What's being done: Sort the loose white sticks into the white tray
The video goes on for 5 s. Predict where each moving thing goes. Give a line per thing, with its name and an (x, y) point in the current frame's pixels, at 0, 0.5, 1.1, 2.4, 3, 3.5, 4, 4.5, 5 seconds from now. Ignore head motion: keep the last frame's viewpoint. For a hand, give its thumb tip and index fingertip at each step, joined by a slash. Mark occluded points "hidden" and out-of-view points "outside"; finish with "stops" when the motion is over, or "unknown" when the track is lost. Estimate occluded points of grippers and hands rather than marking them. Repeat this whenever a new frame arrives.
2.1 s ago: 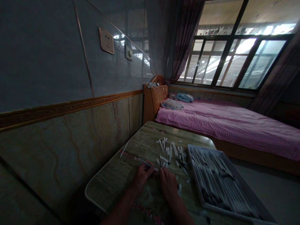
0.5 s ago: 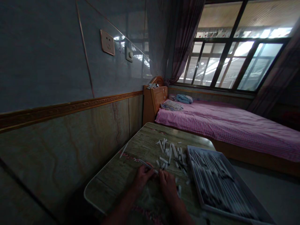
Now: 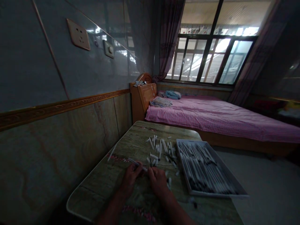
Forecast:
white pen barrel: (138, 164) (139, 163) (212, 171) hidden hidden hidden hidden hidden hidden
white pen barrel: hidden hidden hidden hidden hidden (164, 139) (147, 152) stops
thin dark pen refill: hidden hidden hidden (168, 156) (174, 154) (172, 151) (155, 159) (155, 157) hidden
left hand: (144, 165)/(142, 166) (144, 164)/(142, 164) (144, 165)/(143, 166) (151, 163)/(149, 163) (167, 146)/(167, 145) (164, 144)/(165, 145) (145, 150)/(143, 149) stops
right hand: (150, 167)/(148, 178) (150, 166)/(147, 172) (212, 172)/(212, 175) (168, 158)/(167, 158) (176, 155)/(174, 154) (173, 155)/(170, 153) (160, 164)/(154, 161) (161, 163)/(157, 160) (169, 156)/(165, 152)

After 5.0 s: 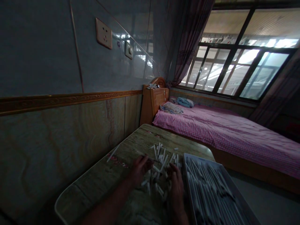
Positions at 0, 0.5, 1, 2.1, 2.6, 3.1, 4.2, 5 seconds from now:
left hand: (149, 157)/(147, 157) (148, 156)/(147, 155) (152, 160)/(150, 158) (157, 164)/(155, 163) (158, 166)/(155, 165) (158, 166)/(156, 166) stops
right hand: (174, 173)/(170, 166) (164, 177)/(159, 173) (166, 171)/(164, 168) (165, 170)/(164, 169) (166, 171)/(163, 174) unknown

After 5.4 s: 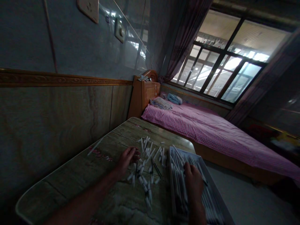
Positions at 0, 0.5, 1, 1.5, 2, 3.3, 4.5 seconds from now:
white pen barrel: hidden hidden hidden (139, 149) (134, 151) (133, 150) (138, 153)
thin dark pen refill: hidden hidden hidden hidden (155, 166) (145, 165) (146, 165)
left hand: (137, 148)/(137, 151) (140, 153)/(138, 153) (139, 155)/(138, 153) (143, 155)/(143, 156) (137, 149)/(136, 152) (137, 149)/(134, 151) (142, 154)/(140, 154)
right hand: (186, 163)/(182, 170) (182, 167)/(180, 167) (155, 155)/(157, 157) (147, 162)/(146, 163) (165, 170)/(162, 170) (150, 173)/(148, 171) (148, 169)/(145, 168)

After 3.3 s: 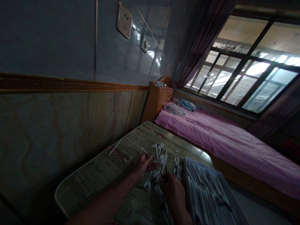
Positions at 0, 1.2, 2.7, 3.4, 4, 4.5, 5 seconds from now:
white pen barrel: (150, 156) (155, 160) (153, 158) (155, 160) stops
left hand: (154, 155)/(150, 156) (160, 162)/(156, 161) (155, 156)/(152, 157) (159, 161)/(156, 161) (160, 162)/(157, 162) (161, 164)/(158, 165) (163, 166)/(159, 166)
right hand: (166, 183)/(163, 180) (164, 178)/(161, 176) (162, 176)/(159, 175) (164, 173)/(162, 172) (165, 172)/(162, 173) (165, 175)/(161, 179) (166, 176)/(161, 176)

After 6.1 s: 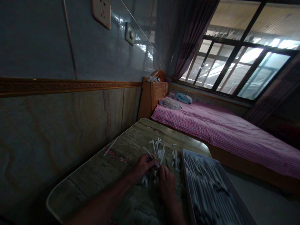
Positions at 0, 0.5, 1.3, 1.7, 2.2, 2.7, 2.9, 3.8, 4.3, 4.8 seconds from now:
white pen barrel: (151, 157) (152, 157) (151, 158) (152, 158) (182, 151) (204, 171) (200, 171) hidden hidden hidden
thin dark pen refill: (167, 164) (167, 164) (167, 164) (167, 164) (167, 164) (167, 164) (167, 164) (167, 164) (167, 164) (159, 168)
left hand: (158, 160)/(155, 161) (157, 161)/(155, 161) (155, 158)/(153, 158) (155, 159)/(155, 153) (153, 153)/(153, 149) (153, 154)/(152, 151) (153, 154)/(152, 151) (151, 153)/(151, 153) (151, 159)/(152, 158) (148, 160)/(151, 159)
right hand: (162, 168)/(158, 175) (161, 169)/(157, 173) (161, 170)/(157, 177) (162, 168)/(158, 178) (188, 163)/(184, 171) (202, 171)/(202, 177) (200, 171)/(200, 173) (180, 173)/(178, 170) (176, 175)/(173, 173) (163, 174)/(161, 173)

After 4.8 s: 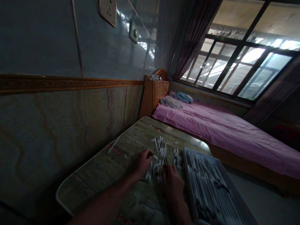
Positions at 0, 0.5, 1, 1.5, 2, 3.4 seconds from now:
thin dark pen refill: (167, 163) (169, 162) (169, 163) (168, 160) (178, 165) (181, 165)
left hand: (151, 157)/(154, 156) (157, 166)/(158, 163) (157, 161)/(157, 161) (153, 149)/(152, 146) (159, 160)/(160, 160) (148, 160)/(143, 158)
right hand: (166, 171)/(163, 169) (171, 166)/(168, 165) (173, 165)/(169, 165) (168, 168)/(165, 165) (179, 166)/(175, 164) (175, 167)/(171, 161)

